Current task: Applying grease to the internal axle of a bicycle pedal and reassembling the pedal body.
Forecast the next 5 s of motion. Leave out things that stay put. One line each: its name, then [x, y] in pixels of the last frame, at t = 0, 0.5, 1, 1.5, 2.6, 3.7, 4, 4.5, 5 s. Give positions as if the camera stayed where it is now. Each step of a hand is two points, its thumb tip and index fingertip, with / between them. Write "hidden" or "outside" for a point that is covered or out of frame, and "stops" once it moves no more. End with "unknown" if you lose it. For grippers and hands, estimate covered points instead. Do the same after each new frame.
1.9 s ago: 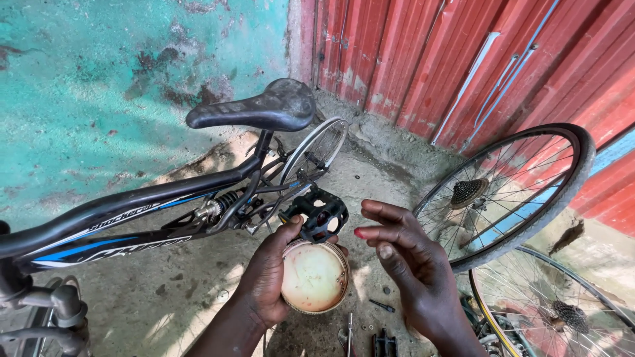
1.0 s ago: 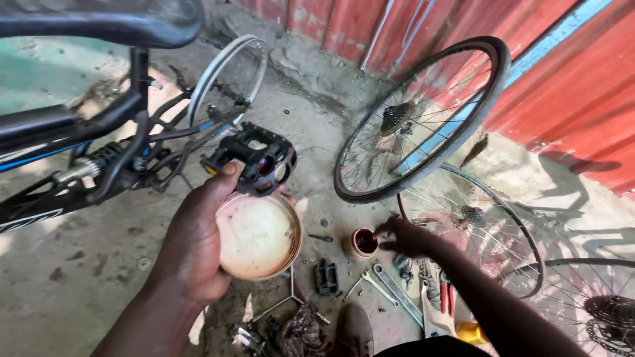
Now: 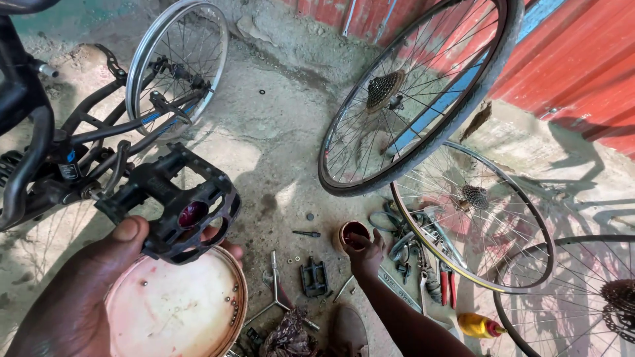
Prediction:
black plastic pedal body: [171, 203] [185, 208] [181, 203] [185, 202] [183, 190] [2, 217] outside [25, 218] [14, 229]
round cream lid with ball bearings: [174, 302] [188, 302] [183, 296] [187, 291] [184, 289] [47, 335] [32, 338] [52, 332] [40, 348]
left hand: [129, 232]/[197, 221] [152, 235]/[207, 211] [147, 231]/[208, 226] [149, 227]/[217, 229] [139, 224]/[190, 217] outside/[6, 299] outside outside/[71, 271] outside/[25, 313]
right hand: [345, 247]/[351, 237] [343, 248]/[348, 239] [349, 251]/[350, 247] [342, 246]/[353, 238] [354, 245]/[355, 243] outside/[54, 318] outside/[76, 295] outside/[101, 338] outside/[102, 346]

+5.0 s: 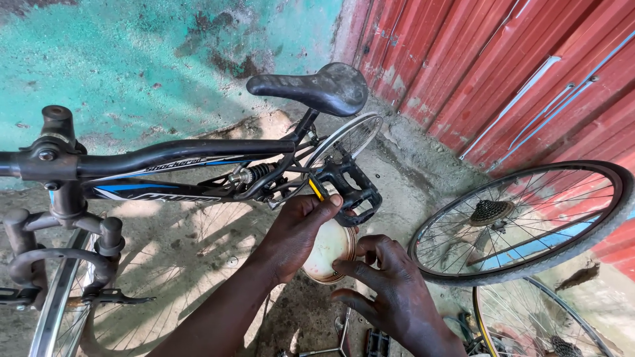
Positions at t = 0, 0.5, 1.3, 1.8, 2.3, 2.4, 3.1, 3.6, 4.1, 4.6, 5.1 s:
black plastic pedal body: [346, 192] [347, 195] [352, 200] [352, 195] [355, 193] [357, 193] [359, 196] [362, 197] [359, 196] [350, 185] [353, 187]
round cream lid with ball bearings: [326, 251] [327, 252] [336, 258] [342, 254] [343, 253] [344, 253] [345, 259] [346, 263] [344, 259] [340, 250] [341, 252]
left hand: [334, 198]/[327, 231] [336, 202]/[334, 229] [338, 207]/[358, 222] [330, 202]/[362, 220] [329, 199]/[360, 216] [333, 201]/[359, 214] [336, 207]/[344, 214] [342, 210]/[350, 225] [339, 205]/[344, 215] [321, 193]/[362, 217] [325, 194]/[365, 217]
right hand: [333, 301]/[337, 268] [354, 271]/[352, 254] [416, 232]/[420, 214] [396, 246]/[393, 207] [377, 263]/[373, 209] [373, 266]/[373, 211] [370, 264]/[369, 213] [380, 253]/[368, 211] [386, 259]/[374, 217] [408, 238]/[391, 215] [378, 247]/[382, 214]

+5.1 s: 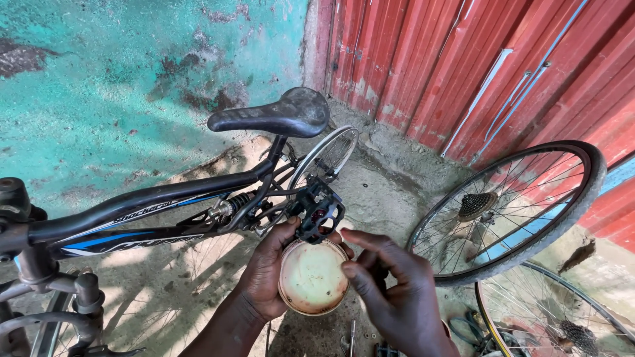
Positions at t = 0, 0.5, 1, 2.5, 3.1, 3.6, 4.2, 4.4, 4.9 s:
black plastic pedal body: [317, 210] [326, 217] [325, 217] [324, 215] [312, 210] [313, 211] [310, 210] [307, 206] [304, 205]
round cream lid with ball bearings: [314, 278] [320, 284] [320, 284] [321, 281] [308, 272] [309, 274] [308, 271] [307, 267] [306, 265]
left hand: [289, 223]/[335, 238] [305, 235]/[315, 238] [309, 233]/[313, 246] [309, 232]/[313, 246] [298, 224]/[312, 237] [304, 226]/[318, 241] [299, 223]/[311, 240] [295, 220]/[302, 233] [292, 219]/[300, 232]
right hand: [342, 270]/[341, 236] [331, 280]/[330, 232] [340, 271]/[331, 230] [360, 257]/[336, 238] [333, 303]/[333, 274] [317, 340]/[314, 310] [338, 289]/[330, 272] [346, 281]/[338, 269] [348, 277]/[344, 267]

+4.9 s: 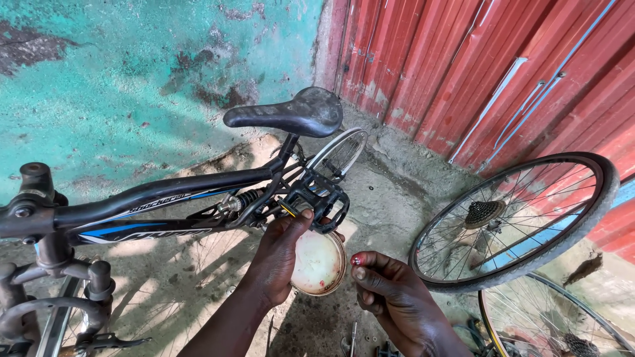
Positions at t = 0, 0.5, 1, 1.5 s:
black plastic pedal body: [316, 201] [337, 218] [353, 232] [384, 249]
round cream lid with ball bearings: [316, 261] [333, 278] [344, 294] [329, 303]
left hand: [304, 215]/[311, 228] [325, 229]/[326, 247] [347, 242]/[353, 265] [345, 261]/[352, 281]
right hand: [357, 274]/[353, 264] [393, 231]/[387, 227] [386, 238]/[390, 228] [401, 243]/[405, 225]

